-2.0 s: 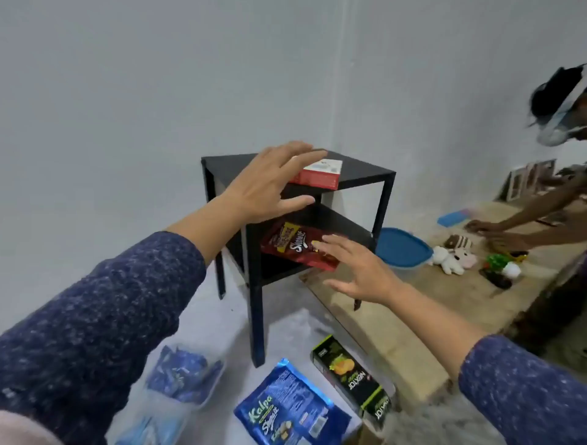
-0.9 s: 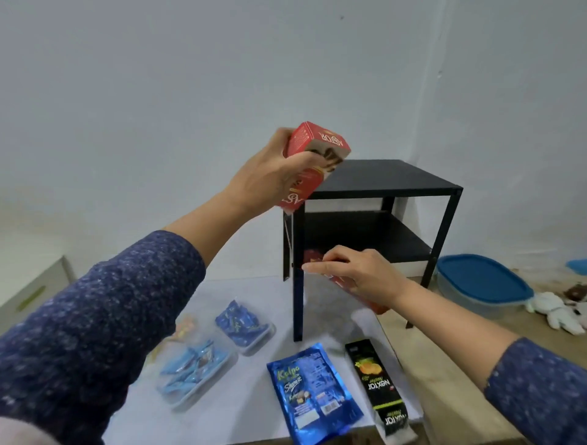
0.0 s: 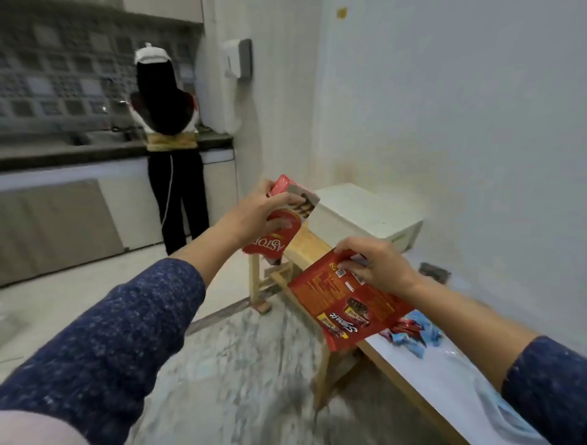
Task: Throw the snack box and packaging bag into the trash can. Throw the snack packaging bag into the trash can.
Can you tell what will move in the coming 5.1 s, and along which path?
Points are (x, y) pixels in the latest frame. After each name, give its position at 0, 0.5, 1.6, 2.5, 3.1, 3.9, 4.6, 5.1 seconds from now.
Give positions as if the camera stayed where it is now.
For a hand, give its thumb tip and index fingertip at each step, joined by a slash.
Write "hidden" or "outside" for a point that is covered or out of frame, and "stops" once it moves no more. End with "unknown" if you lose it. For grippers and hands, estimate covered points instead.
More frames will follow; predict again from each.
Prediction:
red Astor snack box: (280, 218) (76, 224) outside outside hidden hidden hidden hidden
red snack pouch: (347, 297) (172, 254) (7, 441) outside stops
left hand: (288, 221)/(301, 198) (92, 235)/(97, 213) outside outside (82, 177)/(79, 168) (446, 290)/(444, 273) outside outside
right hand: (341, 265)/(336, 254) (147, 225)/(139, 219) outside outside (120, 189)/(145, 178) (503, 337)/(548, 341) outside outside

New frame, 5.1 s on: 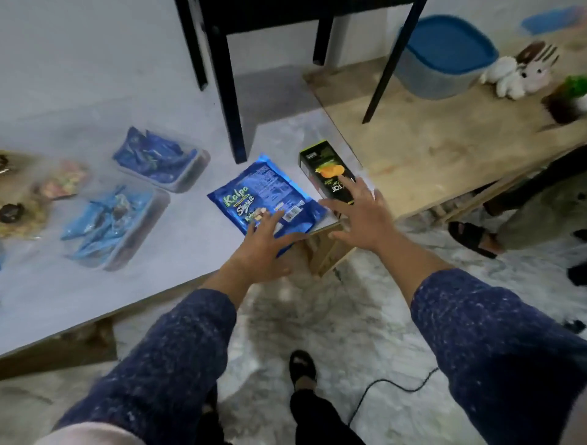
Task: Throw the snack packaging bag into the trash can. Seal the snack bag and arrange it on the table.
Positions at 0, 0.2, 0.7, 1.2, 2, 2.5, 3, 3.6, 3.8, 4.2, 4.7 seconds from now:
blue Kalpa snack pouch: (266, 202) (266, 202) (275, 198) (136, 224) outside hidden hidden outside outside stops
black Nextar snack box: (332, 176) (332, 176) (319, 171) (231, 179) outside hidden hidden outside outside stops
left hand: (292, 267)/(303, 232) (287, 254)/(297, 218) (266, 224)/(280, 206) (83, 249)/(73, 197) unknown
right hand: (331, 233)/(321, 199) (333, 234)/(324, 200) (344, 210)/(333, 196) (217, 213)/(190, 189) unknown

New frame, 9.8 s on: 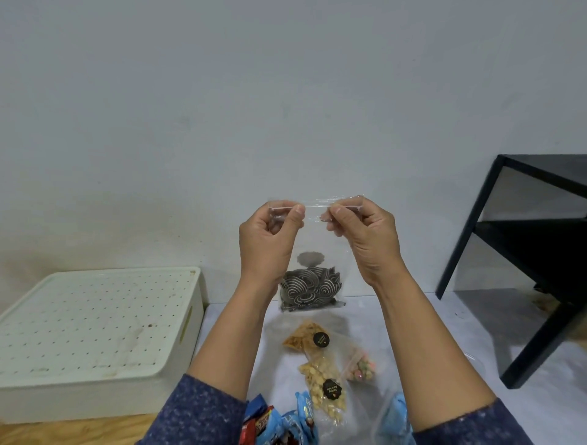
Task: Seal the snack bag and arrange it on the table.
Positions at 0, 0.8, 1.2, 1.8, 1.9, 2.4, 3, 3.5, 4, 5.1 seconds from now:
clear bag of dark swirl cookies: (311, 264) (310, 272) (307, 271) (302, 273) (300, 274) (287, 272) (275, 286) (278, 288) (289, 302) (289, 302)
clear bag of orange crackers: (311, 339) (311, 339) (311, 339) (311, 339) (311, 339) (311, 339) (311, 339) (311, 339) (311, 339) (324, 331)
left hand: (301, 205)/(301, 206) (317, 216)/(317, 218) (309, 218)/(312, 209) (297, 221)/(303, 216) (294, 220)/(302, 218) (285, 227)/(278, 218) (269, 282)/(275, 271) (272, 288)/(267, 268) (308, 326)/(303, 303) (317, 313)/(316, 314)
right hand: (330, 208)/(330, 210) (319, 220)/(319, 219) (319, 221)/(327, 207) (311, 227)/(318, 217) (309, 226)/(318, 214) (305, 256)/(295, 243) (287, 274)/(282, 265) (301, 280)/(288, 272) (333, 313)/(327, 293) (346, 309)/(345, 306)

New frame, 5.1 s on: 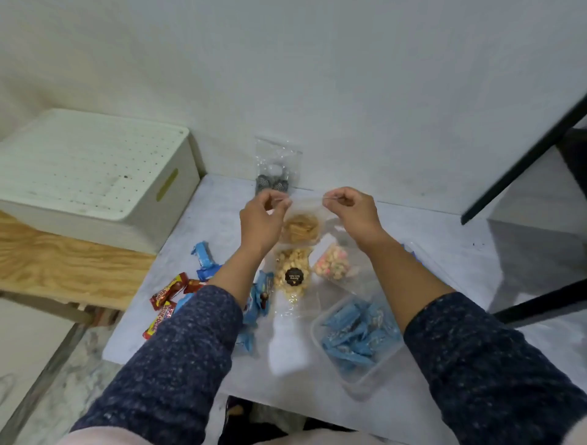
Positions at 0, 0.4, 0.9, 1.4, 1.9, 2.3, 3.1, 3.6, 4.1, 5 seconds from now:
clear bag of orange crackers: (302, 221) (295, 159) (281, 152) (280, 132) (277, 141) (278, 154) (268, 156) (270, 148) (258, 150) (309, 169)
left hand: (287, 200)/(287, 200) (258, 103)/(260, 103) (242, 68)/(247, 69) (265, 70)/(261, 65) (261, 72)/(258, 71) (282, 83)/(264, 78) (285, 84)/(256, 63) (277, 79)/(280, 75) (254, 77)/(254, 71) (304, 162)/(312, 154)
right hand: (324, 203)/(324, 200) (332, 118)/(330, 116) (324, 80)/(321, 79) (313, 75)/(307, 75) (298, 87)/(294, 83) (304, 91)/(302, 95) (294, 97)/(296, 91) (301, 88)/(301, 77) (272, 115)/(260, 70) (335, 165)/(326, 155)

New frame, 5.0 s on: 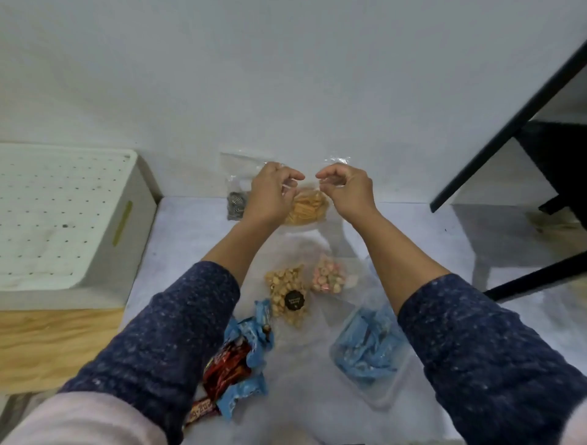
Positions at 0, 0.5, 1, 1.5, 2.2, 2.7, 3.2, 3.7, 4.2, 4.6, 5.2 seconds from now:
clear bag of orange crackers: (307, 196) (315, 191) (321, 212) (321, 212) (321, 212) (321, 212) (321, 212) hidden hidden hidden hidden
clear bag of pastel candies: (331, 277) (331, 277) (331, 277) (331, 277) (338, 257) (315, 211) (304, 196) (302, 207) (311, 217) (322, 226) (325, 222)
left hand: (293, 186)/(299, 176) (297, 187)/(291, 162) (348, 268)/(340, 225) (380, 316)/(359, 271) (325, 230)/(334, 231) (286, 159)/(297, 162) (277, 132)/(285, 138) (273, 143)/(279, 146) (284, 156)/(291, 159) (316, 170)/(318, 172) (331, 168)/(324, 164)
right hand: (325, 185)/(317, 177) (331, 190)/(328, 165) (361, 251)/(370, 223) (387, 286)/(374, 263) (366, 225)/(364, 222) (365, 166)/(366, 171) (352, 147)/(348, 155) (342, 151)/(336, 156) (337, 164)/(338, 169) (336, 176)/(336, 180) (335, 172)/(337, 176)

